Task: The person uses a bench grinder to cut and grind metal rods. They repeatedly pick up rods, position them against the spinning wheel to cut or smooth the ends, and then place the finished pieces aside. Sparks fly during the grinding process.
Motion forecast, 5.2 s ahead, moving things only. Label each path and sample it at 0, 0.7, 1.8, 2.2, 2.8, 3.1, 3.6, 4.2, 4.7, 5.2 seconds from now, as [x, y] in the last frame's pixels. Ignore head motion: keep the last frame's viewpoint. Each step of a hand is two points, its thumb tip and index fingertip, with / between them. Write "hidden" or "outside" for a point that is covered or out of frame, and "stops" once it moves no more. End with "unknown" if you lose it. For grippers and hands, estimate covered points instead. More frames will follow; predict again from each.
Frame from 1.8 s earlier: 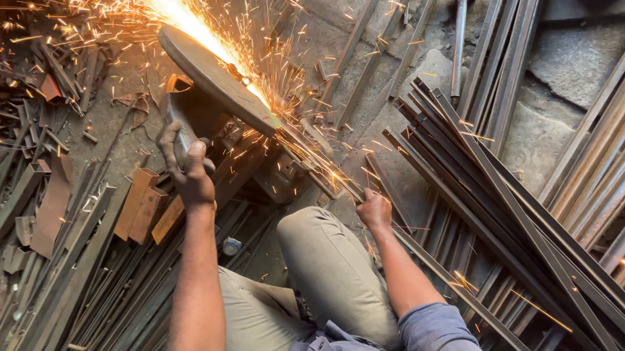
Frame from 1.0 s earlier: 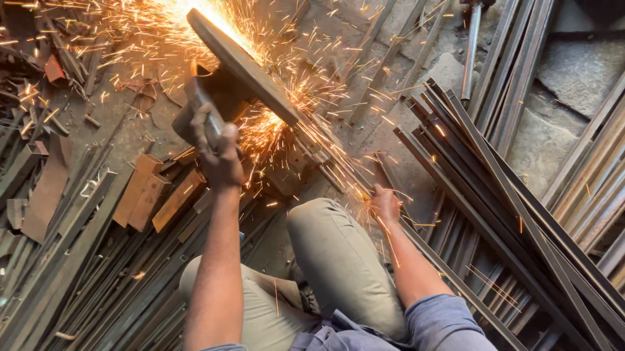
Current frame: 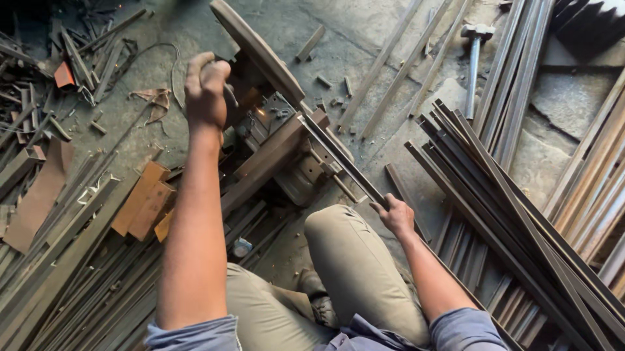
abrasive chop saw head with wheel guard: [252, 59] [247, 62] [245, 64] [245, 66] [249, 65] [247, 58] [256, 67] [255, 70] [256, 70] [264, 71]
long steel angle rod: [402, 218] [425, 203] [431, 198] [423, 203] [399, 210] [413, 226] [430, 229] [443, 229] [441, 223] [445, 227]
left hand: [221, 66]/[216, 53] [206, 60]/[204, 51] [203, 62]/[202, 53] [202, 62]/[201, 52] [206, 59]/[203, 49] [209, 56]/[205, 46] [226, 66]/[216, 58] [224, 73]/[212, 61] [229, 70]/[213, 58] [232, 70]/[220, 61]
right hand: [371, 205]/[384, 204] [415, 201]/[416, 197] [422, 195]/[423, 188] [416, 199]/[415, 193] [379, 199]/[387, 209] [410, 222]/[417, 225] [433, 228]/[434, 242] [447, 224]/[454, 247] [443, 222]/[452, 239] [444, 227]/[449, 238]

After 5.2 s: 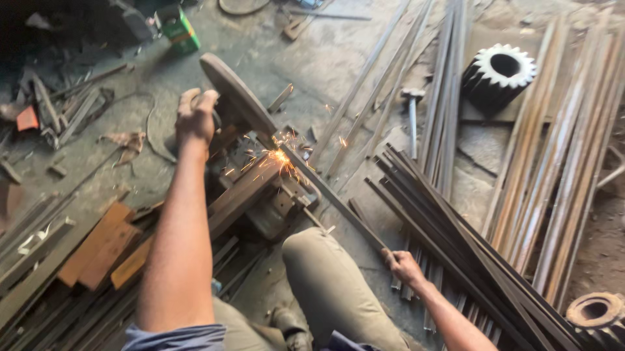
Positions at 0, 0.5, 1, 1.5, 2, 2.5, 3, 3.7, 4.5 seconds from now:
abrasive chop saw head with wheel guard: [235, 98] [248, 101] [261, 96] [274, 97] [266, 90] [257, 97] [262, 102] [274, 95] [263, 101]
long steel angle rod: [382, 250] [429, 187] outside [584, 221] [463, 259] [428, 258] [404, 226] stops
left hand: [211, 92]/[198, 88] [220, 91]/[194, 93] [249, 102]/[220, 88] [262, 103]/[254, 84] [252, 102]/[244, 87] [239, 98]/[233, 94] [252, 103]/[240, 96] [278, 94]/[264, 86] [261, 96]/[247, 98]
right hand: [381, 250]/[386, 263] [431, 218]/[429, 230] outside outside [509, 280]/[488, 261] [449, 269]/[435, 271] [384, 225]/[374, 222] [344, 326]/[318, 314] [405, 132]/[390, 86]

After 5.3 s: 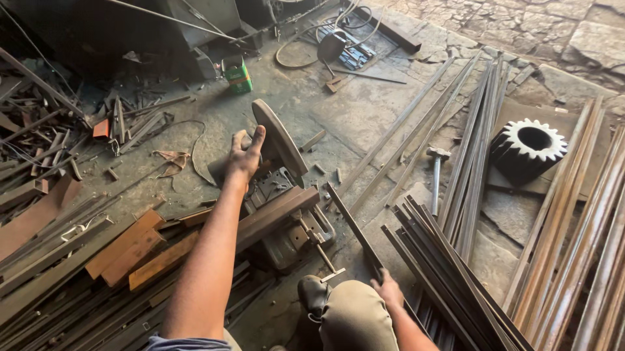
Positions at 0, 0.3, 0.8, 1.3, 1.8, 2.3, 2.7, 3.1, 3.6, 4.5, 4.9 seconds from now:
abrasive chop saw head with wheel guard: [275, 141] [270, 139] [262, 131] [259, 130] [262, 136] [266, 139] [264, 140] [267, 142] stops
long steel angle rod: [379, 268] [380, 270] [384, 268] [370, 281] [347, 263] [343, 261] [347, 260] [347, 259] [342, 261] [339, 264] [338, 265]
left hand: [263, 130]/[242, 131] [258, 135]/[236, 129] [244, 118]/[223, 115] [242, 116]/[220, 115] [256, 134]/[231, 127] [266, 144]/[241, 133] [262, 142]/[239, 132] [270, 150]/[246, 137] [277, 157]/[253, 143] stops
right hand: [369, 278]/[383, 265] [371, 273]/[383, 258] [383, 269]/[393, 273] [365, 289]/[374, 288] [333, 258]/[339, 261] [331, 259]/[338, 264] [333, 256]/[342, 268] [334, 255]/[342, 268] [329, 253]/[337, 268] [325, 258]/[334, 270] [321, 268]/[334, 272]

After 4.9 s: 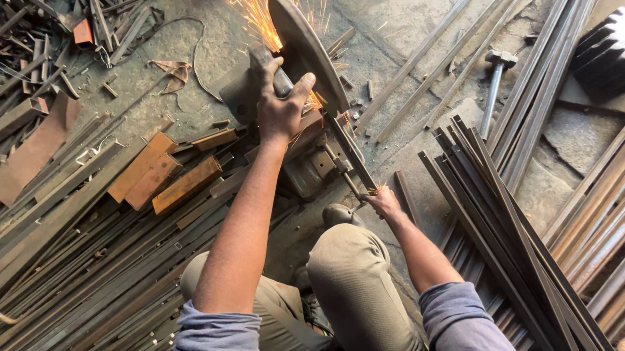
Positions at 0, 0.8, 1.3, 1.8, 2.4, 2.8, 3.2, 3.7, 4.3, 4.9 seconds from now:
abrasive chop saw head with wheel guard: [305, 57] [309, 57] [311, 61] [309, 64] [311, 66] stops
long steel angle rod: [378, 195] [378, 198] [392, 215] [393, 217] stops
left hand: [311, 77]/[281, 58] [311, 86]/[284, 65] [315, 85]/[285, 64] [315, 91]/[285, 71] [315, 85]/[290, 74] [310, 87]/[288, 73] [308, 89]/[285, 73] [305, 94]/[282, 75] [306, 98]/[285, 77] [307, 100]/[286, 79]
right hand: [359, 196]/[372, 201] [368, 179]/[374, 197] [393, 209]/[395, 233] [395, 210]/[393, 228] [394, 210]/[396, 235] [393, 210]/[393, 229] [388, 197]/[384, 219] [382, 202]/[387, 206] [394, 191]/[384, 211] [393, 196]/[381, 212]

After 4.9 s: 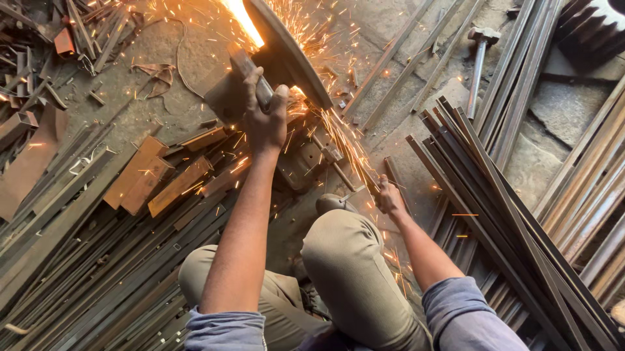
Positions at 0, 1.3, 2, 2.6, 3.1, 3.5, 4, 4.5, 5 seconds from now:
abrasive chop saw head with wheel guard: [283, 55] [284, 42] [294, 55] [294, 50] [287, 44] [290, 41] [288, 36] stops
long steel angle rod: [384, 200] [401, 220] [401, 216] [407, 219] [418, 212] [431, 216] [432, 224] [429, 219] [434, 222]
left hand: [283, 88]/[259, 67] [266, 48]/[246, 35] [300, 89]/[273, 66] [288, 69]/[263, 47] [261, 32]/[242, 20] [264, 30]/[243, 20] [262, 29]/[241, 19] stops
right hand: [386, 176]/[375, 193] [395, 228]/[406, 224] [396, 222]/[405, 221] [400, 221]/[416, 213] [419, 213]/[419, 211] [429, 216]/[436, 232] [431, 225]/[437, 243] [426, 220]/[433, 241] [435, 225]/[441, 248]

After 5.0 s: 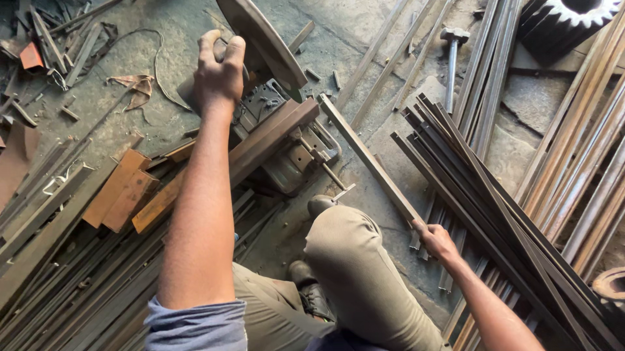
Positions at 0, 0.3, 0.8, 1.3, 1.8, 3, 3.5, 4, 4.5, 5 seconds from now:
abrasive chop saw head with wheel guard: [259, 45] [258, 48] [262, 49] [258, 50] [263, 45] [280, 42] [276, 46] [274, 46] [278, 35] [279, 23]
long steel angle rod: [414, 218] [414, 222] [406, 217] [412, 215] [412, 218] [460, 212] [456, 109] [402, 45] stops
left hand: [236, 41]/[213, 31] [237, 41]/[215, 32] [238, 41]/[216, 32] [235, 42]/[213, 33] [241, 47]/[218, 37] [258, 46]/[233, 36] [256, 50]/[232, 39] [254, 50]/[230, 41] [257, 43]/[240, 27] [255, 51]/[248, 34]
right hand: [415, 221]/[423, 243] [413, 221]/[421, 243] [402, 215]/[412, 237] [409, 215]/[416, 237] [407, 215]/[413, 225] [448, 271]/[456, 281] [452, 107]/[472, 96] [385, 156]/[383, 144] [371, 133]/[380, 118] [364, 122]/[383, 114]

